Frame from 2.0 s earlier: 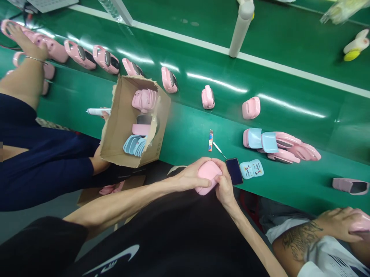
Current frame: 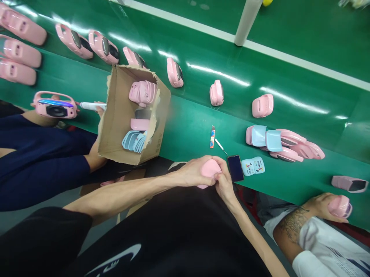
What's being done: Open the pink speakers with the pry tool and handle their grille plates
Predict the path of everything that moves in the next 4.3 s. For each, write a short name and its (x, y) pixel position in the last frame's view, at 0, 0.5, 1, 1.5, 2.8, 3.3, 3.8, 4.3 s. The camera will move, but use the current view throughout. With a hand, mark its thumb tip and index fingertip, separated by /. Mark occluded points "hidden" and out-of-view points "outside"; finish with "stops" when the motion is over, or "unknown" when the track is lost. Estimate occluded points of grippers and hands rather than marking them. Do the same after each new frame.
pink speaker with handle: (209, 172) (209, 170) (209, 169) (209, 168) (196, 149) (197, 154) (195, 159) (193, 157)
left hand: (216, 182)/(217, 166) (212, 183)/(209, 162) (211, 179)/(210, 162) (212, 174)/(210, 161) (191, 146)/(193, 135) (198, 156)/(198, 143) (196, 165)/(198, 151) (196, 145)/(196, 149)

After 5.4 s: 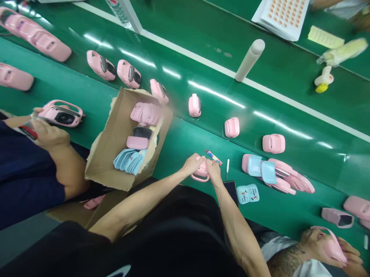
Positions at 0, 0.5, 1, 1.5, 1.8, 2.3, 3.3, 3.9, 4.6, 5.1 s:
pink speaker with handle: (201, 169) (198, 173) (198, 171) (201, 178) (212, 200) (230, 218) (195, 209) (211, 209) (214, 204) (213, 207)
white pry tool: (228, 168) (236, 172) stops
left hand: (204, 157)/(202, 160) (200, 156)/(199, 160) (201, 155)/(200, 160) (210, 178)/(202, 188) (217, 183)/(218, 182) (232, 227)/(227, 200) (193, 223)/(199, 195) (212, 228)/(210, 191) (219, 225)/(212, 188) (219, 225)/(214, 195)
right hand: (208, 159)/(205, 164) (206, 160)/(204, 162) (206, 159)/(203, 162) (206, 196)/(212, 164) (209, 217)/(217, 183) (235, 230)/(236, 198) (202, 221)/(208, 197) (221, 218)/(225, 194) (225, 215)/(229, 191) (224, 214)/(227, 193)

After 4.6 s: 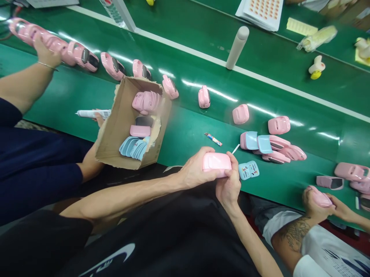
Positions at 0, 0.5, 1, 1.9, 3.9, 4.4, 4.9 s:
pink speaker with handle: (217, 164) (216, 167) (207, 170) (206, 168) (205, 175) stops
left hand: (223, 175)/(214, 152) (223, 176)/(216, 158) (218, 150)/(215, 161) (207, 142)/(212, 158) (214, 152)/(218, 168) unknown
right hand: (227, 170)/(229, 154) (226, 170)/(227, 157) (220, 165)/(220, 155) (214, 178)/(219, 161) (206, 190)/(217, 161) (207, 189)/(218, 160) (211, 192)/(218, 160)

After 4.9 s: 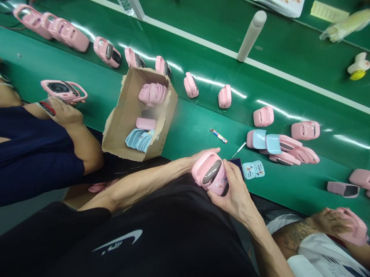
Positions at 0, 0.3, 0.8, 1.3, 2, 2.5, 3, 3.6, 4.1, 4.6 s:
pink speaker with handle: (210, 172) (210, 173) (210, 170) (214, 162) (218, 145) (216, 153) (215, 169) (215, 166) stops
right hand: (213, 190)/(222, 158) (213, 191)/(221, 159) (208, 186)/(219, 158) (211, 177)/(222, 152) (214, 156)/(226, 137) (208, 167)/(232, 146) (219, 179)/(223, 157) (224, 172)/(226, 156) (228, 172)/(226, 155) (230, 165)/(227, 154)

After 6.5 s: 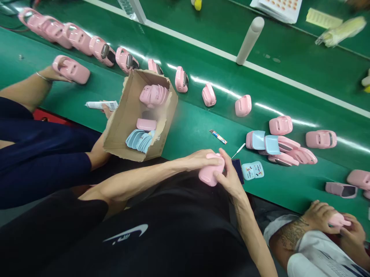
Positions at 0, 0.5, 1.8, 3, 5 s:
pink speaker with handle: (212, 169) (214, 166) (212, 174) (209, 168) (209, 162)
left hand: (222, 163)/(218, 163) (219, 171)/(218, 155) (220, 183)/(217, 163) (214, 171)/(216, 162) (210, 148)/(214, 150)
right hand: (213, 173)/(221, 151) (217, 168)/(222, 154) (219, 178)/(218, 160) (219, 169)/(216, 157) (213, 163)/(216, 150)

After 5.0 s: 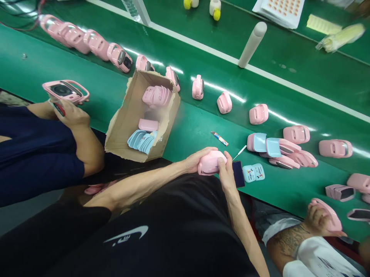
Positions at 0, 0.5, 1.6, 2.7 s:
left hand: (212, 149)/(217, 150) (215, 154)/(219, 148) (213, 155)/(216, 148) (216, 167)/(220, 153)
right hand: (215, 164)/(219, 150) (206, 170)/(224, 154) (211, 171)/(219, 158) (216, 177)/(224, 162)

